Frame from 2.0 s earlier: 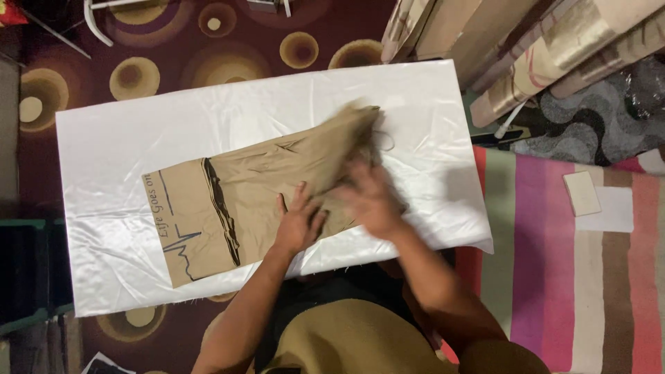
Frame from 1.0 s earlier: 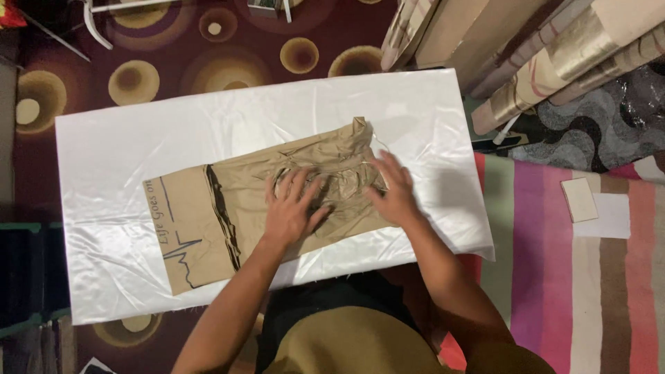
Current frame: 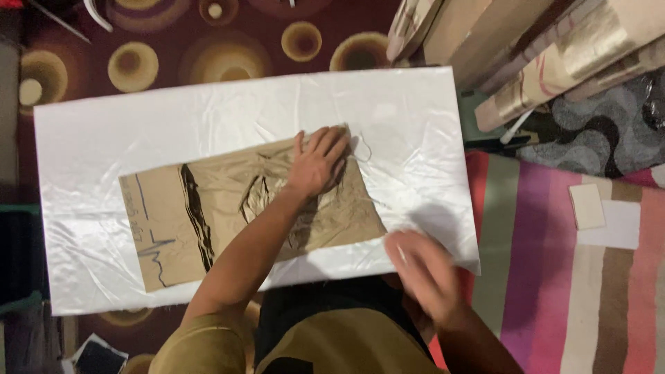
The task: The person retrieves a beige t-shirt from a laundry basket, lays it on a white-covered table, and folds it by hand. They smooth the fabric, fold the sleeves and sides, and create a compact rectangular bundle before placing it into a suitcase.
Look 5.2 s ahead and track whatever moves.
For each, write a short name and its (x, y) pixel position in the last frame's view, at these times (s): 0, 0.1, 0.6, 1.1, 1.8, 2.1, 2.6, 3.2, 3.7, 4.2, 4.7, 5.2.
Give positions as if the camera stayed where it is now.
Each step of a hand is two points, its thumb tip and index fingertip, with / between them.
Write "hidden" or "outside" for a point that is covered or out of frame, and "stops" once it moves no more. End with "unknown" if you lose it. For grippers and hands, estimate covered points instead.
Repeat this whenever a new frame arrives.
beige printed t-shirt: (249, 210) (247, 208) (257, 202) (246, 209) (230, 214) (227, 213) (230, 208) (229, 210) (198, 221) (189, 230) (186, 228) (187, 219)
left hand: (343, 164)/(345, 137) (355, 167)/(356, 149) (377, 198)/(381, 184) (363, 196)/(367, 183) (287, 209)/(286, 196) (268, 224)/(261, 208) (320, 246)/(315, 222) (339, 228)/(339, 210) (273, 245)/(262, 237) (219, 274)/(211, 261) (202, 275)/(191, 277) (187, 257)/(185, 271)
right hand: (394, 236)/(404, 214) (411, 243)/(422, 224) (414, 240)/(422, 224) (395, 215)/(399, 199) (324, 198)/(324, 185) (309, 205)/(306, 197) (350, 158)/(311, 153) (327, 154)/(310, 155) (236, 167)/(211, 140) (236, 188)/(238, 176) (229, 191)/(239, 179) (217, 180)/(226, 164)

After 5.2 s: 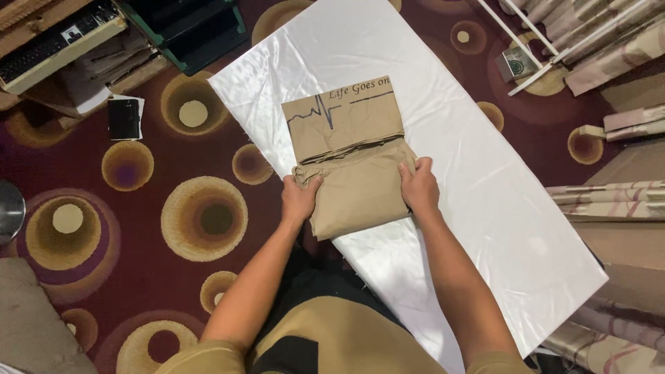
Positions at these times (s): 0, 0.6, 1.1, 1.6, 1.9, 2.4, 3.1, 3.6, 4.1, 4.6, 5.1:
beige printed t-shirt: (350, 158) (352, 161) (349, 160) (343, 157) (341, 165) (339, 163) (344, 169) (340, 168) (343, 150) (345, 152) (338, 142)
left hand: (319, 178)/(297, 179) (340, 201)/(311, 167) (302, 173)/(297, 150) (312, 158)/(310, 153) (310, 176)/(310, 168) (336, 221)/(330, 170) (322, 243)/(337, 209) (305, 234)/(308, 200) (312, 191)/(314, 178) (310, 166)/(313, 169) (298, 154)/(275, 134)
right hand: (402, 166)/(418, 164) (378, 169)/(388, 159) (386, 149)/(396, 127) (376, 147)/(371, 129) (378, 162)/(372, 151) (356, 202)/(362, 160) (388, 248)/(378, 203) (402, 221)/(393, 196) (394, 170)/(415, 135) (397, 138)/(405, 137) (388, 125)/(403, 114)

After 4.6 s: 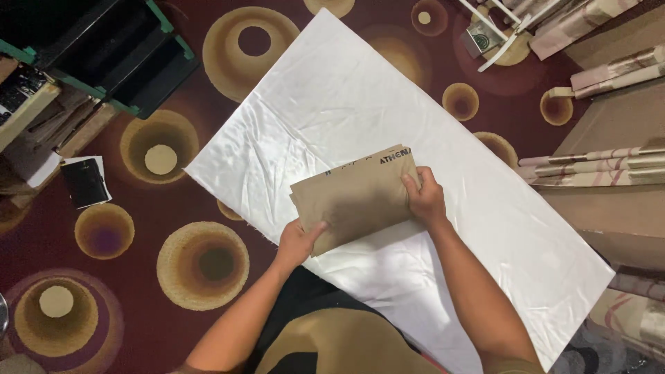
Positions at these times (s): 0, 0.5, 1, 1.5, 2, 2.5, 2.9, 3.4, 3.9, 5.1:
beige printed t-shirt: (355, 199) (351, 200) (356, 192) (349, 195) (361, 191) (358, 190) (348, 194) (358, 198) (346, 199) (352, 182)
left hand: (323, 224)/(324, 222) (313, 222)/(282, 203) (367, 230)/(340, 171) (333, 237)/(298, 176) (365, 233)/(348, 168) (368, 233)/(334, 179) (346, 262)/(327, 207) (330, 206)/(308, 179) (322, 207)/(315, 199) (352, 192)/(379, 156)
right hand: (406, 176)/(412, 171) (400, 173)/(412, 157) (354, 190)/(352, 156) (385, 171)/(391, 140) (383, 208)/(381, 182) (381, 217)/(392, 186) (354, 230)/(358, 197) (382, 235)/(379, 222) (360, 217)/(369, 200) (315, 231)/(335, 192)

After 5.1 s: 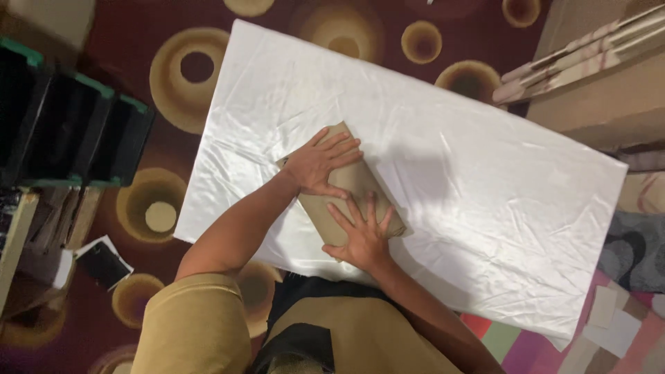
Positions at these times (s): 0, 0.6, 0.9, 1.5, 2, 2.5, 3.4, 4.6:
beige printed t-shirt: (343, 190) (350, 195) (348, 192) (349, 198) (343, 203) (355, 187) (337, 271) (89, 297)
left hand: (346, 201)/(360, 153) (350, 196)/(371, 156) (351, 192)/(374, 165) (358, 207)/(370, 165) (336, 186)/(341, 147) (343, 217)/(319, 202) (320, 290)/(310, 264) (113, 347)/(81, 322)
right hand: (326, 250)/(330, 207) (332, 232)/(367, 185) (320, 238)/(361, 184) (357, 260)/(390, 217) (357, 239)/(379, 206) (389, 184)/(394, 162) (359, 268)/(341, 245) (96, 285)/(81, 251)

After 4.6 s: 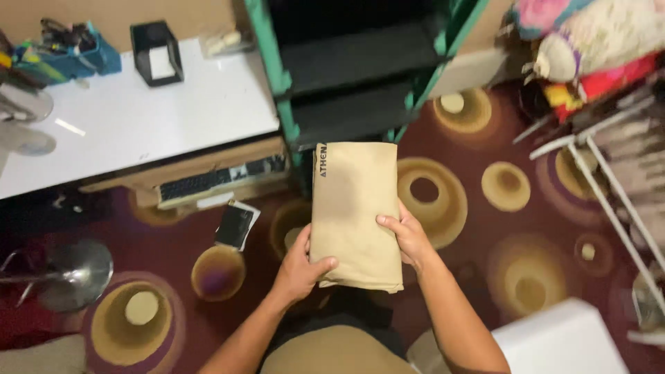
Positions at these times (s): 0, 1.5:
beige printed t-shirt: (356, 216) (326, 8)
left hand: (336, 258)/(323, 220) (319, 38)/(315, 11)
right hand: (378, 218)/(376, 189) (344, 43)/outside

